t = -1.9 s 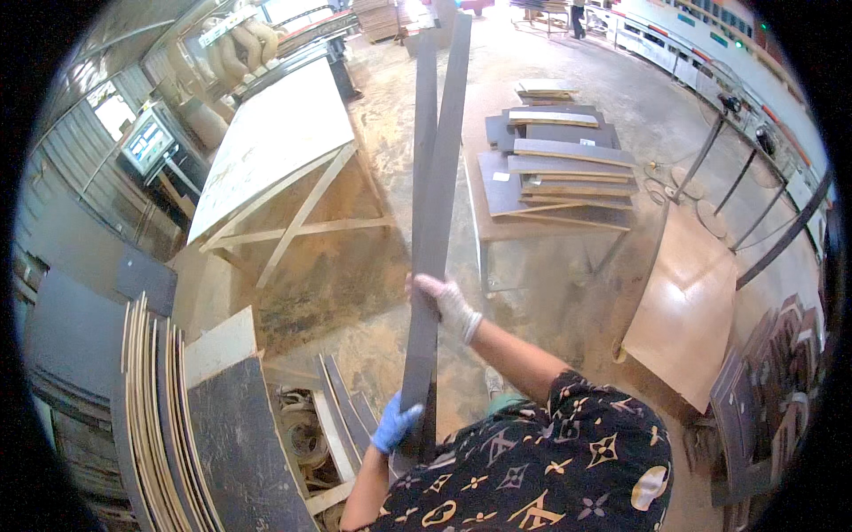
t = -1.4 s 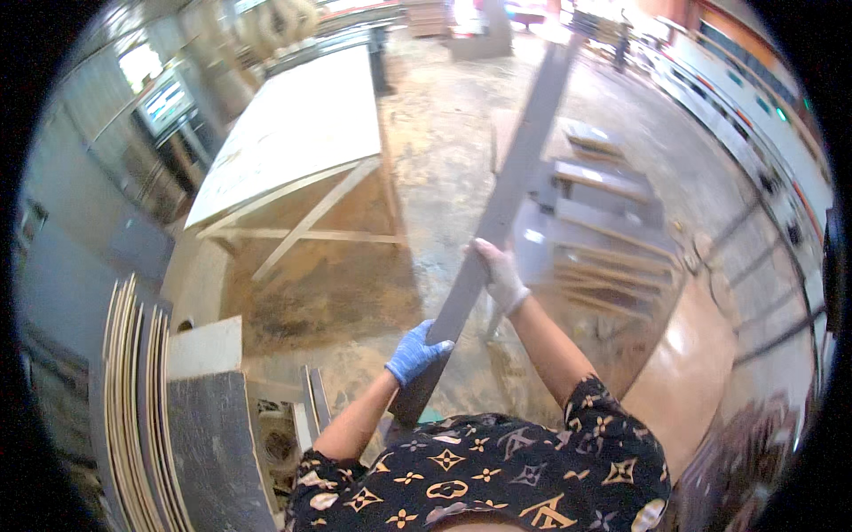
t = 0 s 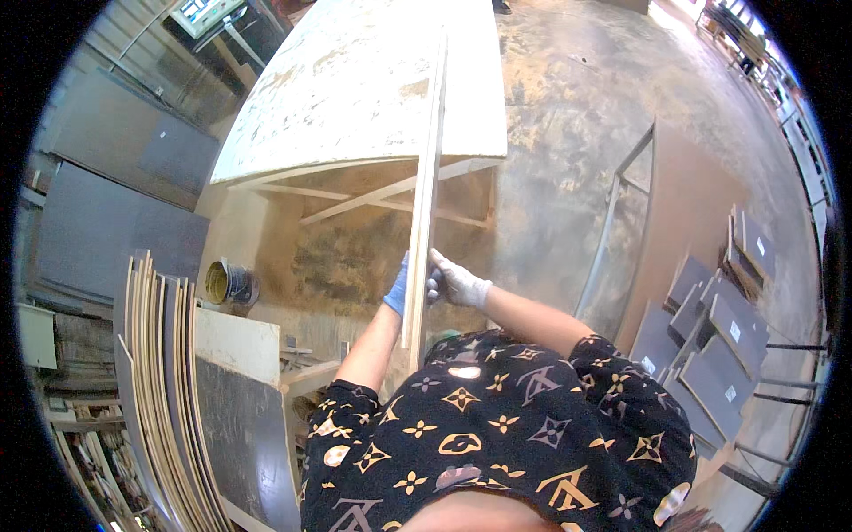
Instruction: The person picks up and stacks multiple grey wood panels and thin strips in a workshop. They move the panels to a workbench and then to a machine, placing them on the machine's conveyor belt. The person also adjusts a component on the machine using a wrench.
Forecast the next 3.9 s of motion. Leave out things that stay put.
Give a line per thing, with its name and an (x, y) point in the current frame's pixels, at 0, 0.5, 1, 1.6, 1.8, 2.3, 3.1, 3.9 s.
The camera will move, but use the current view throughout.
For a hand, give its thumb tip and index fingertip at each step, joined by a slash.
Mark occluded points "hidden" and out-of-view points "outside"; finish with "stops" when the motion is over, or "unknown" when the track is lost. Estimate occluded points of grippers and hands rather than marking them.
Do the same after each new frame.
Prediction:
long thin grey strip: (422, 193) (383, 92) (347, 81) (327, 83) (329, 87) (333, 87) (341, 89) (346, 98)
long thin grey strip: (430, 193) (418, 112) (390, 81) (400, 72) (405, 82) (422, 73) (428, 99) (422, 110)
left hand: (408, 246)/(432, 262) (365, 155)/(376, 160) (340, 132)/(345, 142) (319, 138)/(324, 147) (319, 139)/(324, 148) (323, 140)/(328, 149) (333, 136)/(339, 146) (340, 140)/(346, 149)
right hand: (436, 246)/(430, 263) (423, 123)/(433, 123) (368, 140)/(379, 140) (413, 147)/(424, 132) (411, 156)/(422, 152) (453, 179)/(464, 165) (431, 188)/(445, 172) (437, 212)/(444, 214)

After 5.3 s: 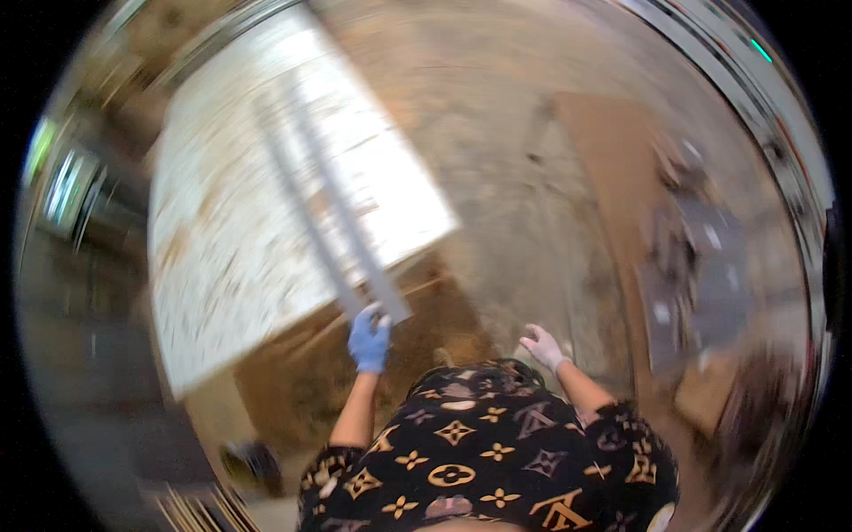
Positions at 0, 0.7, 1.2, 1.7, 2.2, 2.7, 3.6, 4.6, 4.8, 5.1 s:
long thin grey strip: (306, 219) (461, 121) hidden hidden hidden hidden hidden hidden hidden hidden
brown-topped cart with grey panels: (646, 233) (701, 204) (705, 181) (683, 151) (660, 114) (644, 78) (619, 39) (618, 26) (607, 27) (593, 19)
left hand: (385, 318)/(375, 306) (627, 227)/(610, 212) (646, 205)/(625, 197) (622, 165)/(601, 160) (610, 120)/(594, 116) (611, 95)/(591, 94) (620, 71)/(606, 74) (605, 40)/(597, 45) (572, 28)/(561, 27) (561, 29)/(549, 30)
right hand: (524, 337)/(529, 325) (689, 328)/(684, 347) (693, 306)/(689, 323) (681, 260)/(679, 277) (669, 202)/(671, 212) (677, 155)/(683, 167) (656, 61)/(666, 62) (647, 42)/(652, 45) (622, 46)/(627, 55) (613, 40)/(617, 47)

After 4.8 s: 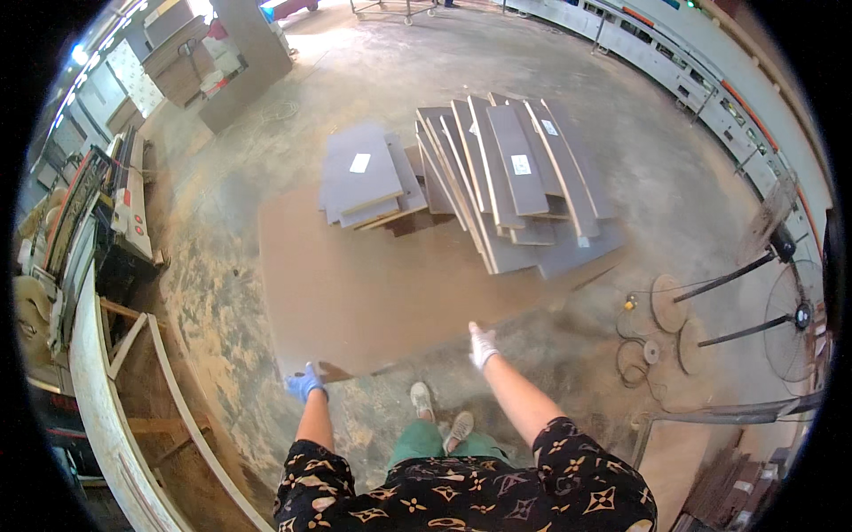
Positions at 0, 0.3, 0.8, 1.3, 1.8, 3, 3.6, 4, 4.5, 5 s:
brown-topped cart with grey panels: (426, 259) (407, 236) (447, 194) (471, 142) (499, 97) (496, 83) (499, 67) (494, 71) (494, 71) (498, 62)
left hand: (315, 364)/(290, 378) (307, 339)/(289, 346) (388, 287)/(382, 302) (473, 208)/(482, 226) (530, 139)/(529, 157) (542, 102)/(542, 114) (574, 68)/(562, 64) (575, 73)/(566, 74) (556, 47)/(552, 53) (534, 33)/(534, 37)
right hand: (474, 320)/(496, 323) (454, 281)/(468, 294) (518, 200)/(529, 214) (565, 199)/(563, 204) (633, 242)/(631, 246) (640, 107)/(641, 109) (646, 118)/(647, 122) (627, 77)/(628, 78) (602, 55)/(602, 57) (596, 47)/(597, 48)

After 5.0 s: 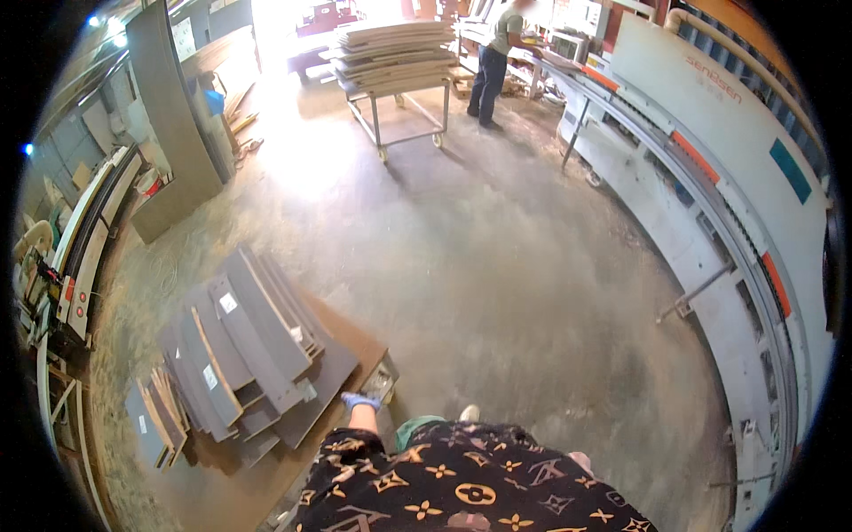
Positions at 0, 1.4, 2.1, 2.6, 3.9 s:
brown-topped cart with grey panels: (253, 406) (275, 308) (317, 201) (336, 147) hidden
left hand: (341, 392)/(358, 387) (374, 261)/(373, 271) (419, 213)/(417, 222) (424, 149)/(421, 154) (474, 75)/(474, 77)
right hand: (569, 452)/(566, 457) (541, 258)/(543, 263) (513, 177)/(514, 181) (506, 154)/(508, 158) (500, 71)/(500, 72)

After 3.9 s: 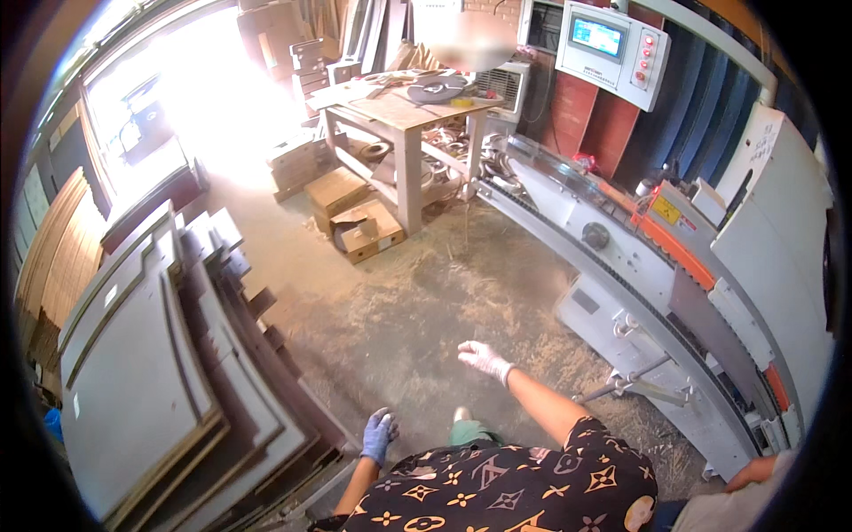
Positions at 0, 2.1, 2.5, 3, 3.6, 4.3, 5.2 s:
grey panel with white label: hidden (216, 171) (264, 150) (319, 136) (459, 140) (564, 152) (589, 162)
narrow grey panel with drilled holes: hidden (218, 175) (259, 174) (267, 199) (382, 163) (472, 201) (547, 215)
narrow plain grey panel: hidden (216, 194) (321, 179) (353, 175) (395, 171) (478, 206) (543, 220)
left hand: (388, 416)/(388, 408) (243, 188)/(241, 199) (296, 161)/(277, 178) (353, 159)/(331, 179) (439, 151)/(454, 167) (543, 151)/(552, 158) (564, 167)/(568, 158)
right hand: (459, 357)/(458, 349) (223, 170)/(221, 191) (263, 164)/(255, 184) (285, 193)/(279, 208) (376, 166)/(389, 185) (458, 195)/(469, 213) (519, 204)/(529, 228)

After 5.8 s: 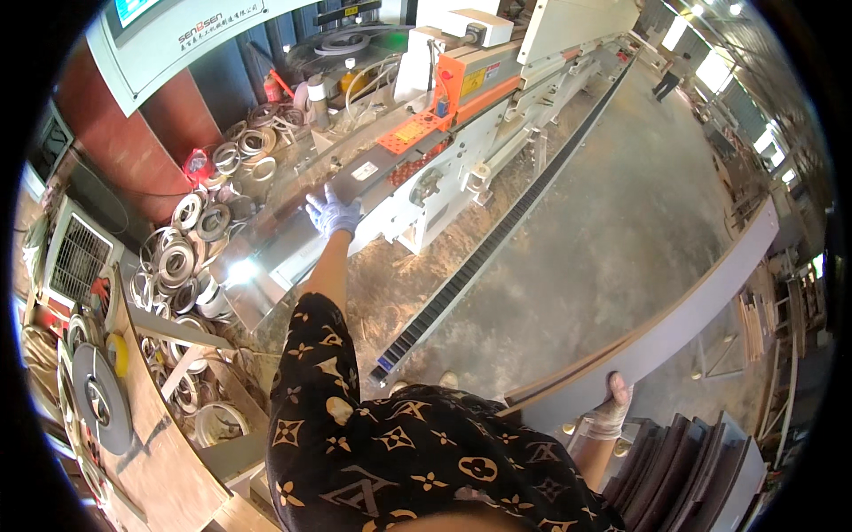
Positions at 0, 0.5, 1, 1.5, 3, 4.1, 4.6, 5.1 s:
narrow grey panel with drilled holes: (679, 329) (684, 292) (694, 319) (656, 298) (576, 350) (626, 310) (649, 301) (556, 282)
narrow plain grey panel: (652, 323) (657, 293) (666, 302) (624, 282) (323, 206) (374, 160) (408, 147) (408, 147)
left hand: (356, 201)/(326, 185) (427, 290)/(410, 260) (399, 205)/(377, 175) (511, 302)/(512, 282) (285, 271)/(269, 250) (318, 212)/(301, 200) (453, 277)/(447, 229) (393, 356)/(395, 304)
right hand: (618, 378)/(620, 355) (599, 387)/(607, 355) (592, 419)/(604, 392) (609, 355)/(612, 344) (563, 364)/(563, 349) (595, 330)/(609, 319) (602, 319)/(619, 310) (523, 301)/(535, 284)

